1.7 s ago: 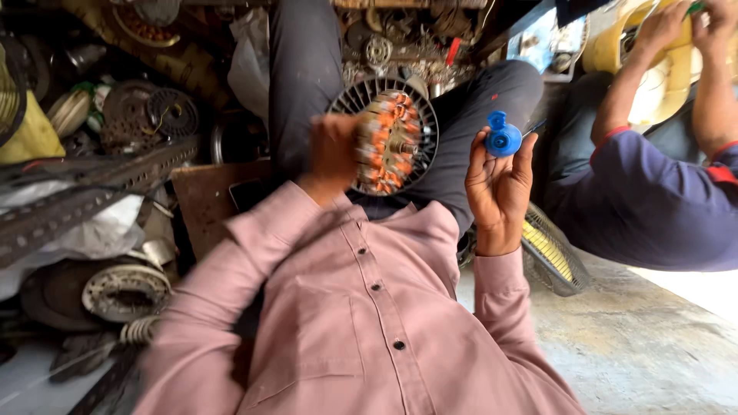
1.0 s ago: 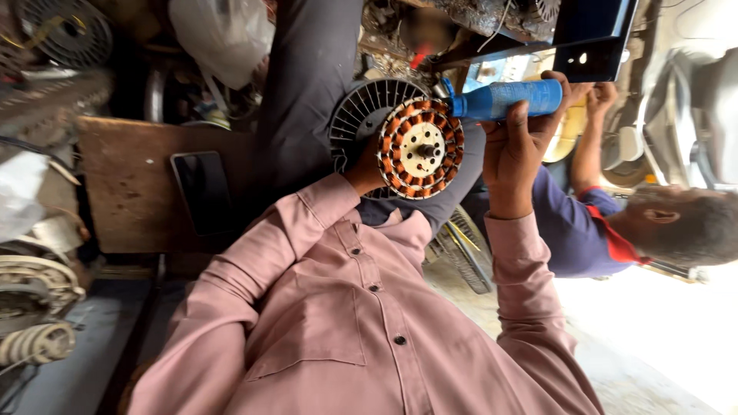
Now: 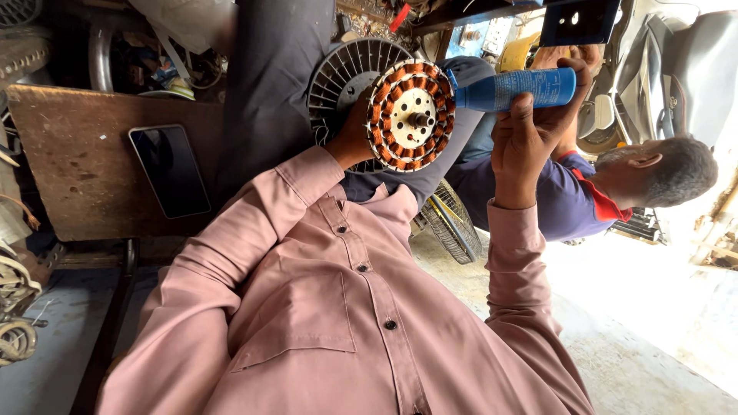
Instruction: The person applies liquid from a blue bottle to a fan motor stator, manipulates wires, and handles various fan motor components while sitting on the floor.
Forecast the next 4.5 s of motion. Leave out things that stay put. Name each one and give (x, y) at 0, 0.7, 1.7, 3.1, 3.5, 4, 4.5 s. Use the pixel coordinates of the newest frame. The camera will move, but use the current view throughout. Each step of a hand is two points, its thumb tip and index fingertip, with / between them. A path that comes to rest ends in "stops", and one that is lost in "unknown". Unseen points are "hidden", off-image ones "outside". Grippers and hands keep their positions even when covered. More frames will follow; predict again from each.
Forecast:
blue plastic bottle: (517, 90) (510, 124) (481, 144) (458, 113) (456, 104) (460, 80) (467, 54)
copper-wound fan stator: (411, 116) (411, 109) (414, 104) (423, 110) (426, 110) (424, 115) (422, 116)
left hand: (388, 98)/(405, 89) (405, 117)/(401, 84) (425, 118)/(426, 77) (420, 133)/(418, 111) (420, 131)/(415, 114) (418, 133)/(408, 125) (415, 132)/(407, 124)
right hand: (525, 95)/(571, 65) (521, 131)/(557, 99) (490, 156)/(524, 115) (464, 137)/(516, 74) (463, 127)/(515, 62) (463, 103)/(518, 39) (467, 69)/(526, 12)

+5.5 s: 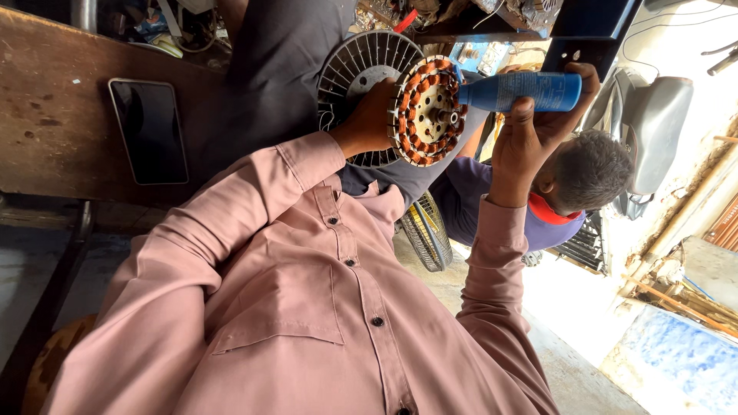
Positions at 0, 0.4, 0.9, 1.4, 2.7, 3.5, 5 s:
blue plastic bottle: (521, 92) (520, 106) (516, 129) (507, 147) (499, 132) (500, 103) (515, 89)
right hand: (524, 101)/(575, 70) (526, 123)/(578, 87) (522, 140)/(571, 113) (514, 163)/(565, 133) (501, 156)/(563, 109) (501, 125)/(568, 69) (518, 105)/(576, 71)

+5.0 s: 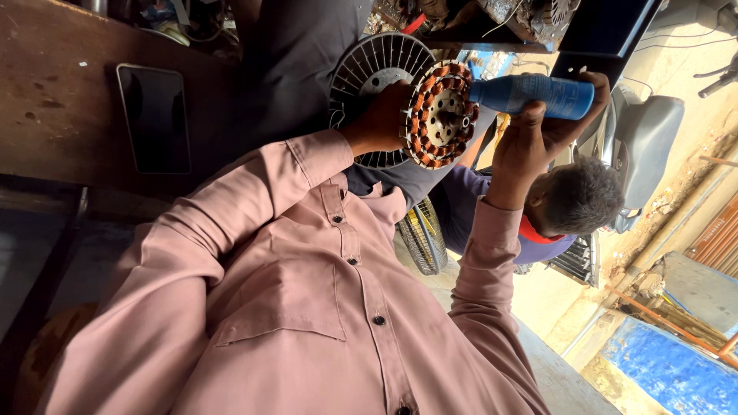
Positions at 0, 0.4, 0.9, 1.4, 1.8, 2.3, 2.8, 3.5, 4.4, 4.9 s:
blue plastic bottle: (533, 96) (534, 115) (530, 142) (521, 146) (473, 135) (480, 135) (481, 133) (480, 142) (491, 134) (495, 139)
copper-wound fan stator: (441, 114) (438, 114) (439, 107) (432, 107) (408, 91) (375, 80) outside outside outside outside
left hand: (431, 126)/(429, 115) (429, 127)/(432, 111) (426, 119)/(430, 100) (436, 121)/(445, 82) (415, 88)/(409, 77) (397, 73)/(388, 66) outside unknown
right hand: (536, 112)/(594, 81) (538, 132)/(589, 103) (534, 158)/(584, 131) (538, 158)/(552, 139) (497, 146)/(480, 126) (490, 138)/(464, 113) (489, 140)/(472, 117) (496, 152)/(479, 125) (506, 145)/(490, 118) (511, 150)/(493, 124)

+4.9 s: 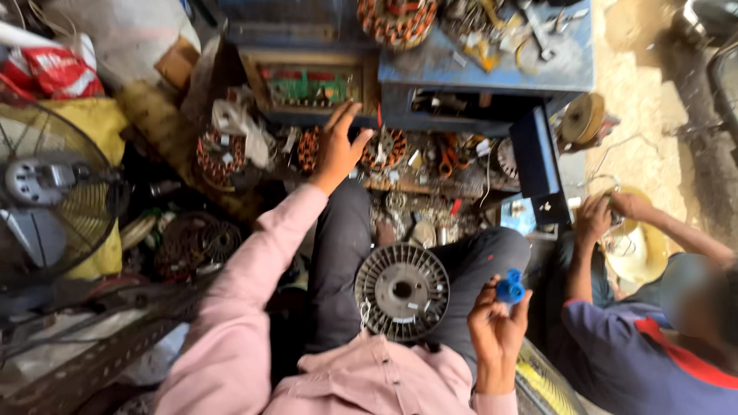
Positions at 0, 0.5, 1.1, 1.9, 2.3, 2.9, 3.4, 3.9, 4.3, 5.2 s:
blue plastic bottle: (510, 289) (525, 312) (515, 313) (481, 307) (479, 302) (490, 304) (494, 298) (487, 300) (489, 303) (482, 302)
copper-wound fan stator with red wires: (384, 148) (380, 149) (410, 255) (424, 289) (428, 289) (428, 287) (427, 287) (430, 287) (423, 286) (414, 285)
left hand: (369, 128)/(360, 102) (382, 133)/(377, 130) (424, 253)/(408, 247) (428, 332)/(412, 273) (432, 331)/(412, 273) (431, 329)/(412, 272) (431, 327)/(412, 272) (432, 323)/(411, 273) (428, 317)/(413, 277) (436, 298)/(428, 284)
right hand: (534, 292)/(497, 279) (547, 316)/(513, 298) (540, 321)/(521, 302) (482, 312)/(512, 297) (480, 308)/(509, 293) (494, 308)/(523, 293) (492, 303)/(525, 286) (487, 306)/(519, 287) (488, 312)/(525, 294) (477, 306)/(508, 288)

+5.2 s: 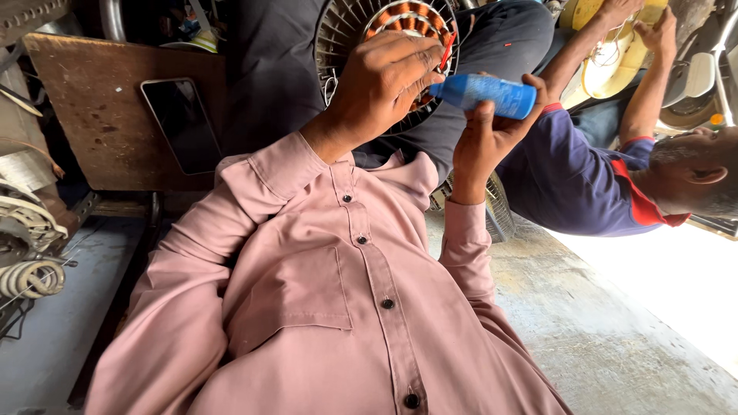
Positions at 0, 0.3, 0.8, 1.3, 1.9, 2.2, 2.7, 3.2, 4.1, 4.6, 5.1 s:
blue plastic bottle: (487, 95) (484, 98) (486, 98) (490, 97) (499, 91) (500, 83) (499, 84) (502, 79) (498, 57) (510, 45) (517, 59)
copper-wound fan stator with red wires: (407, 51) (412, 50) (412, 52) (413, 53) (414, 57) (413, 55) (412, 54) (410, 55) (394, 83) (398, 81) (399, 79)
left hand: (444, 80)/(440, 53) (444, 85)/(440, 53) (449, 86)/(443, 55) (449, 85)/(451, 54) (448, 92)/(453, 63) (452, 91)/(447, 64) (448, 95)/(450, 61) (439, 107)/(441, 60) (381, 134)/(369, 58) stops
right hand: (483, 100)/(528, 79) (480, 106)/(526, 83) (485, 105)/(530, 82) (488, 106)/(533, 83) (497, 97)/(540, 76) (499, 87)/(545, 67) (495, 88)/(541, 70) (501, 88)/(548, 65) (494, 81)/(575, 38) (508, 70)/(578, 29) (519, 78)/(592, 48)

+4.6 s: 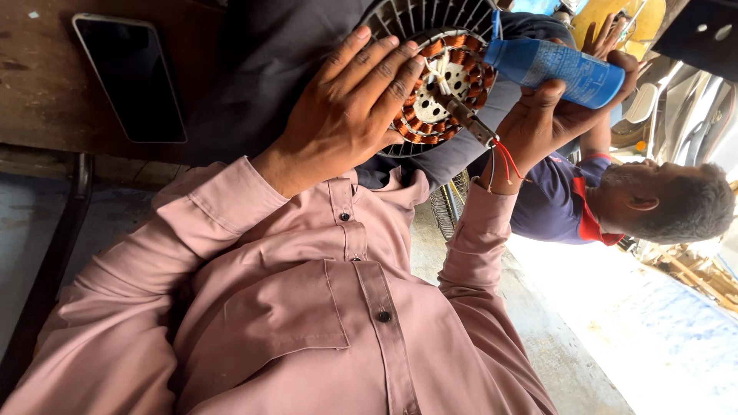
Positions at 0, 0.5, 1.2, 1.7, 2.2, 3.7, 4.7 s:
blue plastic bottle: (556, 70) (556, 86) (545, 108) (539, 114) (537, 114) (523, 135) (531, 119)
copper-wound fan stator with red wires: (441, 88) (440, 84) (465, 51) (470, 48) (468, 52) (475, 64) (480, 65)
left hand: (399, 136)/(415, 58) (399, 138)/(413, 58) (480, 132)/(508, 106) (485, 125)/(504, 111) (480, 135)/(502, 111) (489, 141)/(497, 116) (482, 139)/(488, 117)
right hand: (553, 101)/(624, 71) (558, 110)/(628, 93) (545, 127)/(597, 107) (538, 123)/(587, 114) (535, 120)/(580, 115) (519, 146)/(565, 137) (527, 135)/(576, 128)

